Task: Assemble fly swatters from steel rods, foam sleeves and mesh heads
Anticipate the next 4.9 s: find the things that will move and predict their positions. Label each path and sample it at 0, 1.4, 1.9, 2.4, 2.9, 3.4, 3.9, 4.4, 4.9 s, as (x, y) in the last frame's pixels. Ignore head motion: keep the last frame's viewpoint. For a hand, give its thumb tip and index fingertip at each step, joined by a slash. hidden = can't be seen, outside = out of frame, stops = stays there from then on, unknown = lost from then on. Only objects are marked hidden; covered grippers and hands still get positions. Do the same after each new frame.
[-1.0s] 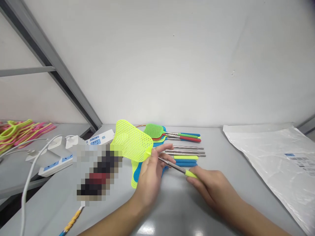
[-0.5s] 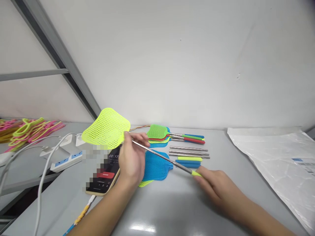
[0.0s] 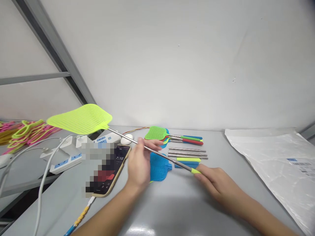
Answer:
yellow-green fly swatter: (125, 137) (123, 142) (138, 150) (142, 141) (146, 136) (184, 140) (182, 143) (182, 153) (179, 154)
left hand: (140, 139)/(155, 149) (151, 137)/(142, 153) (158, 143)/(151, 160) (144, 134)/(137, 148) (123, 125)/(126, 139) (129, 126)/(135, 131) (123, 130)/(133, 126) (142, 138)/(150, 136) (136, 130)/(140, 128)
right hand: (196, 174)/(200, 183) (219, 153)/(224, 159) (209, 160)/(212, 165) (222, 151)/(225, 156) (225, 148)/(226, 153) (227, 151)/(226, 153) (221, 153)/(220, 157) (207, 164)/(206, 169) (200, 169)/(196, 170)

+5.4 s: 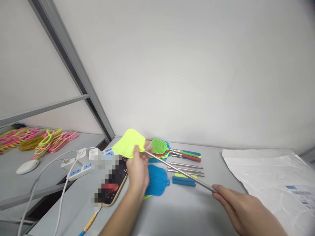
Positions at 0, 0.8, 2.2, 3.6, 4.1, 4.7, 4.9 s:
yellow-green fly swatter: (177, 170) (161, 188) (166, 149) stops
telescopic steel rod: (186, 165) (186, 165) (186, 165) (204, 166) (223, 198) (226, 210) (243, 215)
blue foam sleeve: (184, 183) (184, 183) (184, 183) (184, 183) (187, 186) (172, 202) (171, 203)
left hand: (142, 147)/(145, 144) (130, 173)/(140, 165) (161, 188)/(160, 169) (170, 189)/(174, 184) (179, 188)/(181, 187) (165, 203)/(164, 197) (165, 204)/(164, 203)
right hand: (214, 197)/(208, 196) (220, 227)/(217, 225) (186, 151)/(185, 154) (214, 174)/(213, 173) (236, 212)/(236, 209) (236, 216)/(239, 212) (256, 216)/(252, 215)

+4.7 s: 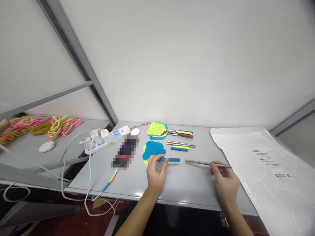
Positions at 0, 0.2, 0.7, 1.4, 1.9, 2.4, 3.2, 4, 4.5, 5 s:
telescopic steel rod: (207, 163) (216, 164) (229, 151) (198, 140) (193, 144) (188, 149) (187, 154) (162, 149) (151, 162) (131, 157)
blue foam sleeve: (170, 160) (170, 161) (190, 153) (185, 159) (185, 160) (184, 160) (183, 161) (177, 160) (164, 170) (140, 168)
left hand: (166, 160)/(164, 156) (166, 161)/(165, 160) (192, 151)/(195, 150) (192, 155)/(184, 161) (191, 157)/(186, 164) (192, 154)/(192, 158) (190, 153)/(190, 158) (168, 144)/(172, 154) (151, 156)/(160, 162) (128, 153)/(137, 158)
right hand: (212, 163)/(214, 163) (223, 161)/(222, 163) (238, 145)/(233, 145) (203, 128)/(200, 139) (192, 134)/(192, 146) (186, 141)/(181, 151) (183, 146)/(176, 150) (183, 163)/(181, 168) (170, 173)/(172, 182) (150, 161)/(151, 149)

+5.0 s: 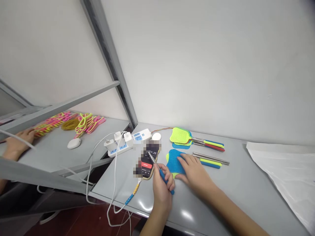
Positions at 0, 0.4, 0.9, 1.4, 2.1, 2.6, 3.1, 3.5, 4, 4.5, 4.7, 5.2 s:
telescopic steel rod: (157, 166) (159, 165) (186, 168) (211, 176) (213, 177) (214, 178) (213, 178) (212, 179) (211, 179) (209, 186) (211, 189) (214, 188)
blue foam sleeve: (166, 181) (167, 181) hidden hidden hidden hidden hidden hidden hidden (193, 204) (196, 212) (200, 211)
blue mesh swatter head: (176, 161) (177, 160) (212, 148) (235, 155) (234, 155) (233, 155) (230, 156) (228, 156) (229, 156) (226, 156) (230, 155) (231, 155)
left hand: (156, 164)/(164, 170) (158, 163)/(167, 172) (189, 172)/(192, 178) (214, 180)/(216, 186) (215, 183)/(217, 186) (215, 184)/(217, 188) (212, 184)/(214, 190) (209, 182)/(215, 192) (208, 183)/(215, 193) (208, 184)/(218, 201) (208, 187)/(217, 199) (213, 186)/(222, 195)
right hand: (176, 173)/(177, 159) (179, 172)/(174, 163) (215, 155)/(216, 147) (243, 164)/(239, 157) (241, 163)/(236, 157) (240, 163)/(236, 159) (237, 163)/(232, 159) (235, 163)/(231, 160) (235, 164)/(232, 160) (234, 165)/(228, 159) (236, 165)/(229, 160) (240, 165)/(233, 160)

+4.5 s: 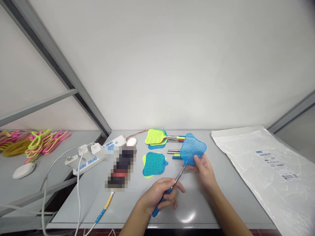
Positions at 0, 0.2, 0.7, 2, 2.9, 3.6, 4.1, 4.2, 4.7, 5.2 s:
telescopic steel rod: (176, 180) (178, 182) (180, 180) (190, 174) (178, 159) (170, 180) (174, 175) (173, 172) (173, 168) (173, 174)
blue foam sleeve: (162, 201) (165, 208) (166, 206) hidden (185, 176) (181, 193) (185, 186) (182, 180) (183, 175) (181, 178)
blue mesh swatter head: (192, 149) (194, 148) (196, 148) (206, 146) (168, 132) (146, 144) (145, 147) (144, 145) (145, 146) (149, 156)
left hand: (176, 179)/(184, 191) (175, 181)/(183, 190) (179, 179)/(186, 185) (194, 177)/(192, 186) unknown
right hand: (194, 156)/(193, 151) (196, 156)/(193, 152) (198, 155)/(195, 152) (197, 155)/(195, 158) (183, 178)/(180, 181) (177, 192)/(174, 200) (181, 187)/(177, 191) (181, 184)/(177, 183) (180, 173)/(178, 184) (178, 180)/(177, 186)

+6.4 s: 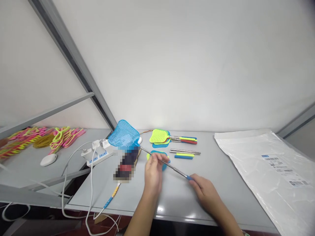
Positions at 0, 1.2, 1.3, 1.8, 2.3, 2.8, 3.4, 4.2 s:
telescopic steel rod: (166, 164) (151, 153) (146, 151) (160, 157) (159, 155) (166, 153) (145, 132) (162, 149)
blue foam sleeve: (190, 179) (219, 180) (223, 183) (235, 178) (247, 183) (251, 187) (230, 177) (227, 179)
blue mesh swatter head: (125, 136) (76, 120) (67, 118) (82, 130) (70, 125) (89, 117) (90, 86) (91, 116)
left hand: (153, 153)/(159, 159) (150, 151)/(157, 154) (138, 147)/(146, 151) (144, 149)/(152, 152) (134, 144)/(142, 148) (184, 154)/(191, 159) (168, 138)/(173, 144) (155, 145)/(164, 147)
right hand: (191, 180)/(191, 187) (192, 172)/(194, 177) (193, 172)/(196, 178) (197, 171)/(200, 172) (203, 170)/(205, 174) (207, 172)/(206, 173) (213, 171)/(216, 176) (215, 175)/(223, 182)

